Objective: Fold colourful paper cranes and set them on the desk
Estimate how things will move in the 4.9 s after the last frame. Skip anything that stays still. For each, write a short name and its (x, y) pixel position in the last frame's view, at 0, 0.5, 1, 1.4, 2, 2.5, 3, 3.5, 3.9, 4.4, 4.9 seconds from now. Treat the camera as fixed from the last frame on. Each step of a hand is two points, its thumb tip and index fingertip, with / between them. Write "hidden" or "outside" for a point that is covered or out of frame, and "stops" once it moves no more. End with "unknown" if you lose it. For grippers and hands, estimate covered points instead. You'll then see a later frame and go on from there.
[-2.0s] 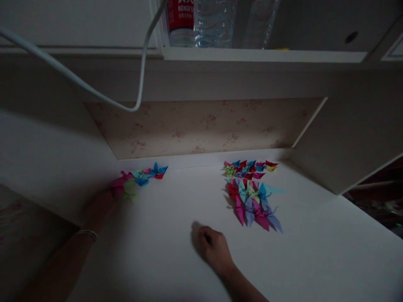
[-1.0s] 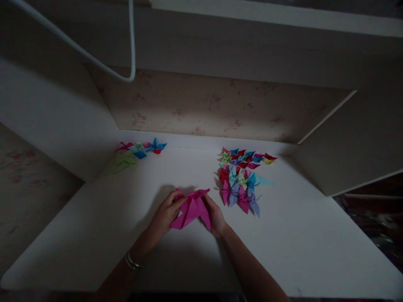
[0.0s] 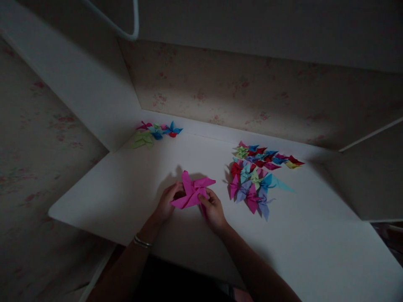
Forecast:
large magenta origami bird: (192, 192) (192, 191) (192, 194) (191, 197) (192, 199) (225, 229) (234, 227) (230, 223) stops
left hand: (179, 183)/(190, 186) (182, 183)/(190, 186) (190, 197)/(192, 194) (189, 199)/(192, 195) (191, 203)/(193, 199) (224, 230)/(226, 221) (230, 230)/(230, 221) (199, 219)/(193, 221) (182, 228)/(177, 234) (178, 222)/(172, 229) (174, 215)/(170, 225)
right hand: (201, 195)/(200, 190) (199, 194)/(198, 189) (198, 199)/(198, 193) (198, 203)/(198, 195) (200, 205)/(203, 196) (257, 260)/(255, 252) (272, 259)/(269, 251) (256, 253)/(253, 245) (190, 242)/(185, 238) (195, 238)/(190, 236) (199, 231)/(198, 240)

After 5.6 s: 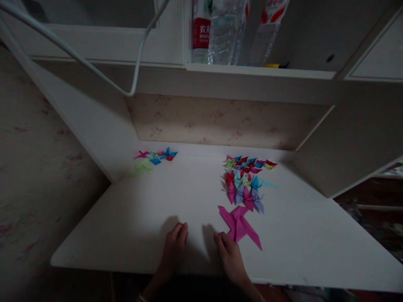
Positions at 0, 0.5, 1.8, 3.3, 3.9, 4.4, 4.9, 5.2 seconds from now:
small red origami boat: (169, 159) (169, 159) (169, 159) (169, 163) (196, 214) (192, 221) (196, 219) (195, 219)
right hand: (216, 234)/(219, 247) (216, 233)/(218, 247) (201, 214)/(204, 228) (172, 165)/(171, 166) (204, 215)/(200, 216) (202, 224)/(196, 225) (205, 215)/(202, 212) (205, 215)/(201, 213)

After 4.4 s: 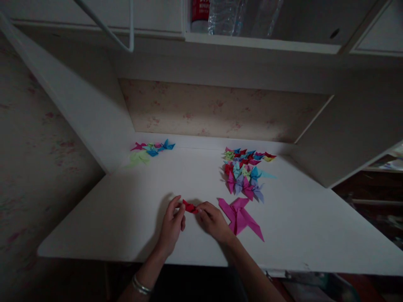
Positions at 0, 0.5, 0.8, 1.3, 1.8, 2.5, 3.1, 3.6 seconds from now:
left hand: (185, 206)/(182, 199) (188, 207)/(190, 208) stops
right hand: (200, 210)/(195, 212) (204, 202)/(201, 200) (204, 202)/(200, 201) (204, 201)/(200, 201) (204, 201)/(199, 203) (204, 200)/(201, 204) (205, 200)/(201, 202) (204, 201)/(200, 207)

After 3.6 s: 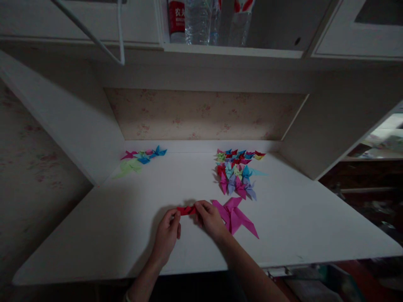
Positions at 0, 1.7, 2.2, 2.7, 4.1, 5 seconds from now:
small red origami boat: (186, 211) hidden hidden (254, 160) stops

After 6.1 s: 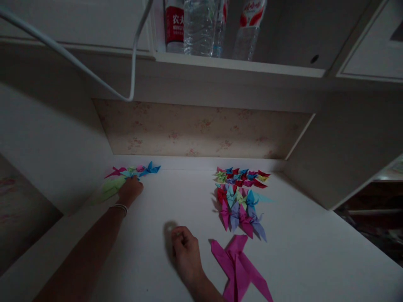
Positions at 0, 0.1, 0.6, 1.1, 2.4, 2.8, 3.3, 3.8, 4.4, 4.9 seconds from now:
small blue origami boat: (132, 178) (133, 177) (136, 177) (154, 179) (179, 221) stops
left hand: (139, 182)/(137, 180) (139, 181)/(137, 181) (143, 180)/(138, 183) (150, 185)/(151, 185) (175, 224)/(175, 229) (172, 224)/(170, 232) stops
right hand: (173, 232)/(170, 237) (173, 232)/(170, 237) (174, 234)/(170, 237) (174, 234)/(170, 235) (188, 220)/(184, 223) (187, 221)/(183, 223) (185, 221)/(182, 227) stops

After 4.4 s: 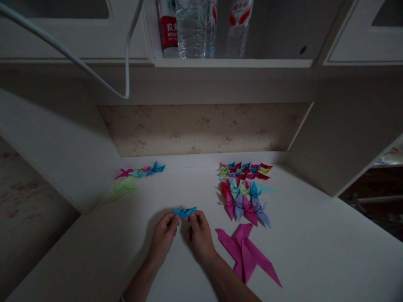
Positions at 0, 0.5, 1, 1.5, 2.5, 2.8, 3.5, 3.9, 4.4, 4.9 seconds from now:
small blue origami boat: (185, 212) (186, 212) (193, 221) (257, 214) (281, 172) (276, 174) (271, 176) stops
left hand: (179, 215)/(178, 223) (181, 216)/(179, 225) (187, 225)/(186, 221) (246, 207)/(248, 214) (276, 169)/(272, 169) (271, 170)/(269, 170) (254, 174)/(257, 177) (205, 214)/(207, 216) (199, 225)/(202, 226) (186, 221)/(191, 216)
right hand: (193, 213)/(190, 219) (194, 212)/(190, 221) (202, 221)/(198, 228) (274, 221)/(268, 228) (289, 232)/(288, 241) (290, 235)/(287, 241) (294, 237)/(290, 242) (291, 237)/(292, 242) (257, 228)/(255, 236) (182, 215)/(177, 220)

